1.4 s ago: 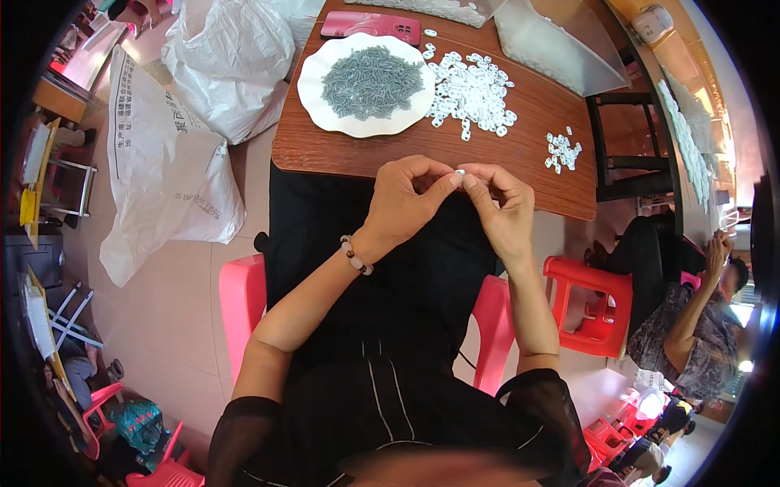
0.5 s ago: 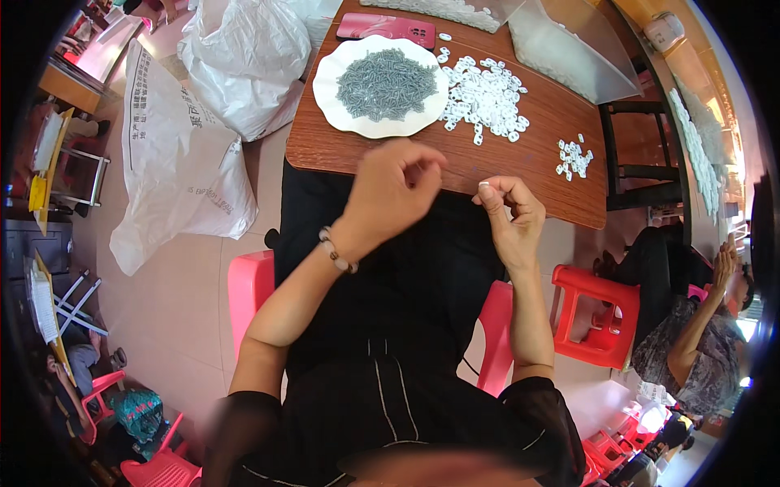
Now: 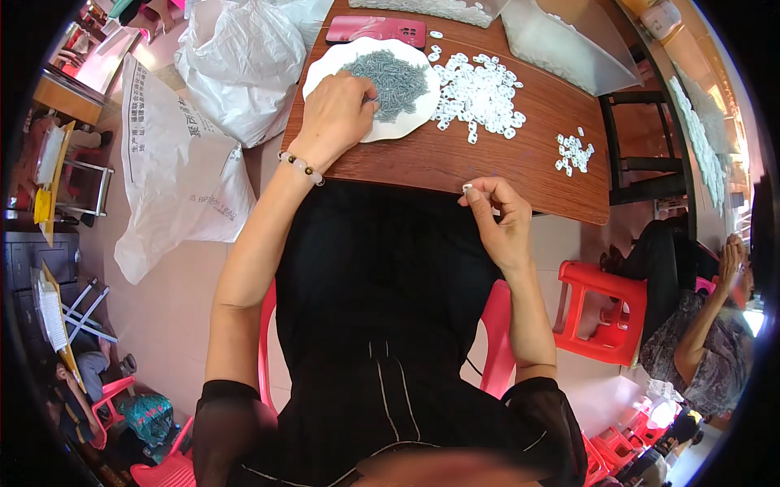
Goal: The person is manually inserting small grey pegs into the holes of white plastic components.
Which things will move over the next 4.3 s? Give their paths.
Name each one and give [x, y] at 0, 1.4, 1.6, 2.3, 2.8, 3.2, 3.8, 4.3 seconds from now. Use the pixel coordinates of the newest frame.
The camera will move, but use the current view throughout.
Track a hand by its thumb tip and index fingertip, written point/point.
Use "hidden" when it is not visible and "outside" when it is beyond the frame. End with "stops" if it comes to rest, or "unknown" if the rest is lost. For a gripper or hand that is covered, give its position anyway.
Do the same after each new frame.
white plastic component: [467, 187] [469, 184] [468, 185] [470, 185] [473, 180] [416, 126] [387, 91] hidden
left hand: [374, 105]/[368, 95] [401, 91]/[394, 87] [403, 92]/[394, 90] [393, 80]/[392, 79] [373, 72]/[378, 75] [378, 79]/[387, 75] [376, 89]/[380, 86] [369, 90]/[373, 102]
right hand: [473, 192]/[471, 190] [475, 186]/[472, 187] [474, 187]/[472, 188] [474, 187]/[473, 189] [481, 178]/[474, 178] [430, 118]/[417, 120] [394, 83]/[388, 97] [391, 88]/[394, 89]

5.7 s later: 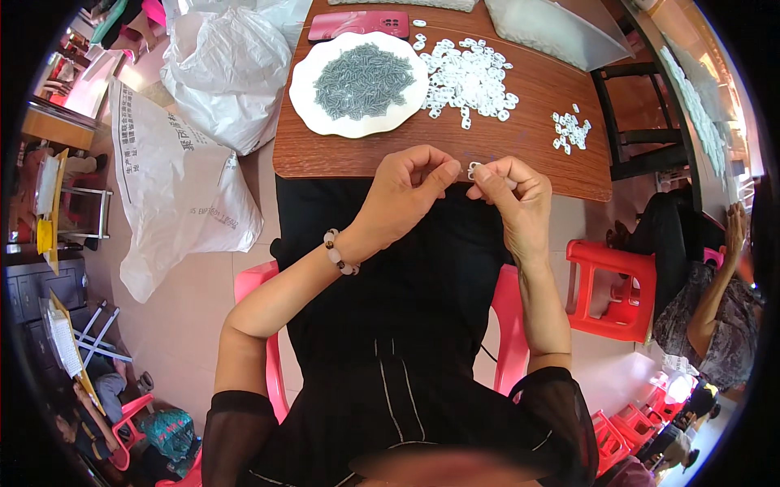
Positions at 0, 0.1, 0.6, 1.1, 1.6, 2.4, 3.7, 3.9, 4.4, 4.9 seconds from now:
white plastic component: [473, 170] [473, 171] [469, 174] [467, 177] [463, 181] [465, 178] [461, 187] [463, 187] [461, 188] [465, 182]
left hand: [457, 168]/[459, 174] [459, 169]/[460, 175] [456, 172]/[455, 178] [455, 174]/[454, 181] [454, 178]/[452, 182] [447, 168]/[454, 180] [450, 184]/[454, 184] [452, 184]/[455, 187] [450, 184]/[454, 185] [440, 170]/[451, 183]
right hand: [482, 169]/[477, 178] [482, 172]/[477, 180] [476, 175]/[474, 182] [471, 178]/[472, 186] [468, 181]/[469, 190] [471, 178]/[468, 186] [467, 188]/[467, 195] [468, 187]/[466, 195] [466, 187]/[464, 196] [471, 183]/[469, 190]

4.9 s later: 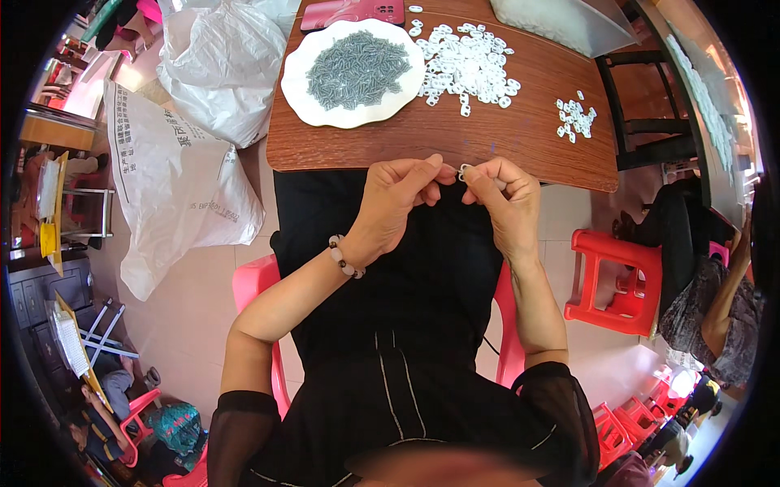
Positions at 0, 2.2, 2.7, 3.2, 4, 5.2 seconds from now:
white plastic component: [464, 172] [484, 163] [508, 164] stops
small grey peg: [456, 173] [475, 159] [498, 159] stops
left hand: [437, 160]/[449, 173] [448, 133]/[453, 119] [494, 109]/[498, 97] [501, 110]/[503, 97] [498, 47]/[502, 40] [478, 44]/[479, 42]
right hand: [470, 173]/[469, 180] [489, 166]/[486, 173] [515, 168]/[510, 174] stops

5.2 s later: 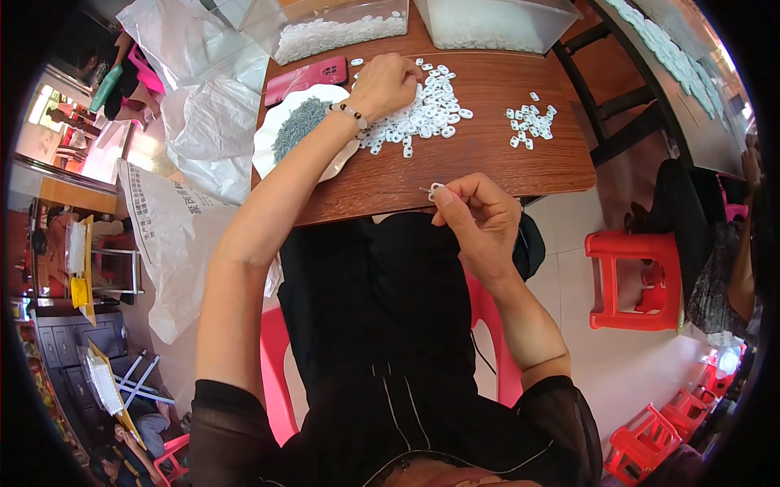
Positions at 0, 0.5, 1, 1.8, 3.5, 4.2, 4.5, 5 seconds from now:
white plastic component: [435, 191] [439, 190] [436, 190] [440, 183] hidden [417, 207] stops
small grey peg: [424, 189] [428, 187] [427, 188] [429, 181] hidden [405, 209] stops
white plastic component: hidden hidden [404, 123] [413, 173] [425, 199] [395, 203] stops
left hand: [413, 80]/[417, 77] [398, 113]/[394, 106] [407, 130]/[407, 115] [410, 176]/[417, 167] [419, 209]/[428, 199] [382, 204]/[398, 203] stops

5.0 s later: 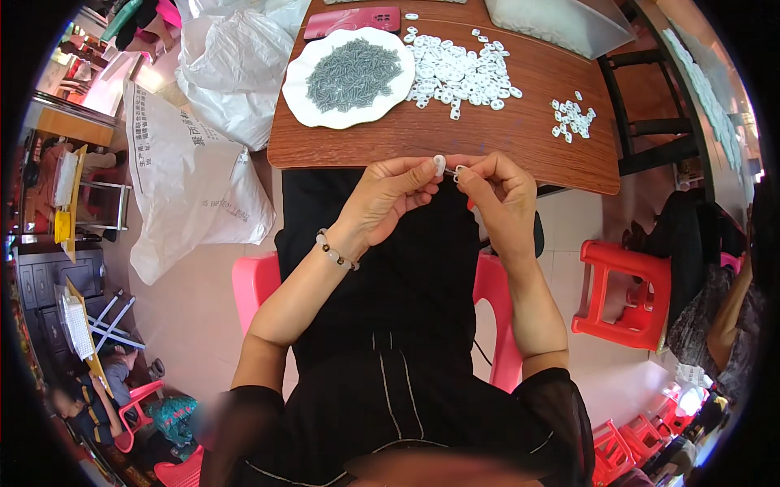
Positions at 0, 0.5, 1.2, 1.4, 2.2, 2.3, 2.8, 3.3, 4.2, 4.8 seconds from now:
white plastic component: [459, 173] [458, 173] [457, 176] [455, 174] [450, 176] [450, 176] [452, 176] [454, 178] [448, 197] [449, 202]
white plastic component: [439, 164] [438, 166] [441, 169] [441, 170] [445, 172] [445, 171] [447, 173] [447, 174] [450, 188] [450, 191]
left hand: [426, 162]/[439, 168] [426, 164]/[438, 169] [429, 169]/[438, 171] [432, 171]/[439, 171] [441, 179]/[443, 173] [442, 179]/[444, 172] [441, 179]/[445, 175] [439, 175]/[447, 177] [435, 180]/[442, 196] [442, 187]/[446, 199]
right hand: [465, 172]/[467, 180] [464, 174]/[464, 179] [462, 174]/[464, 183] [462, 174]/[462, 181] [456, 181]/[457, 182] [456, 181]/[457, 183] [456, 184]/[458, 185] [450, 187]/[452, 165] [445, 206]/[441, 174] [442, 213]/[434, 170]

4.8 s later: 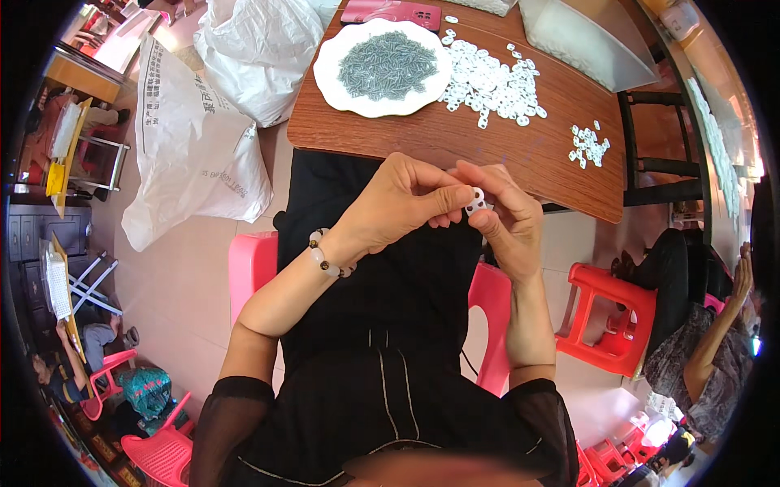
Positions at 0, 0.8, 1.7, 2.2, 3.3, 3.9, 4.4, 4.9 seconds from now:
white plastic component: [474, 207] [476, 209] [484, 194] [487, 189] [456, 180] [458, 177] [447, 173] [429, 163]
white plastic component: [477, 197] [478, 202] [487, 188] [488, 184] [455, 175] [456, 172] [447, 168] [429, 156]
left hand: [470, 192]/[469, 204] [462, 197]/[473, 213] [469, 187]/[478, 213] [473, 185]/[480, 211] [445, 167]/[451, 178] [443, 170]/[448, 179] [439, 167]/[438, 179] [410, 157]/[420, 180]
right hand: [467, 217]/[463, 174] [473, 220]/[458, 192] [496, 203]/[468, 169] [494, 197]/[468, 163] [467, 190]/[449, 154] [457, 182]/[449, 161] [452, 176]/[441, 163] [441, 187]/[437, 152]

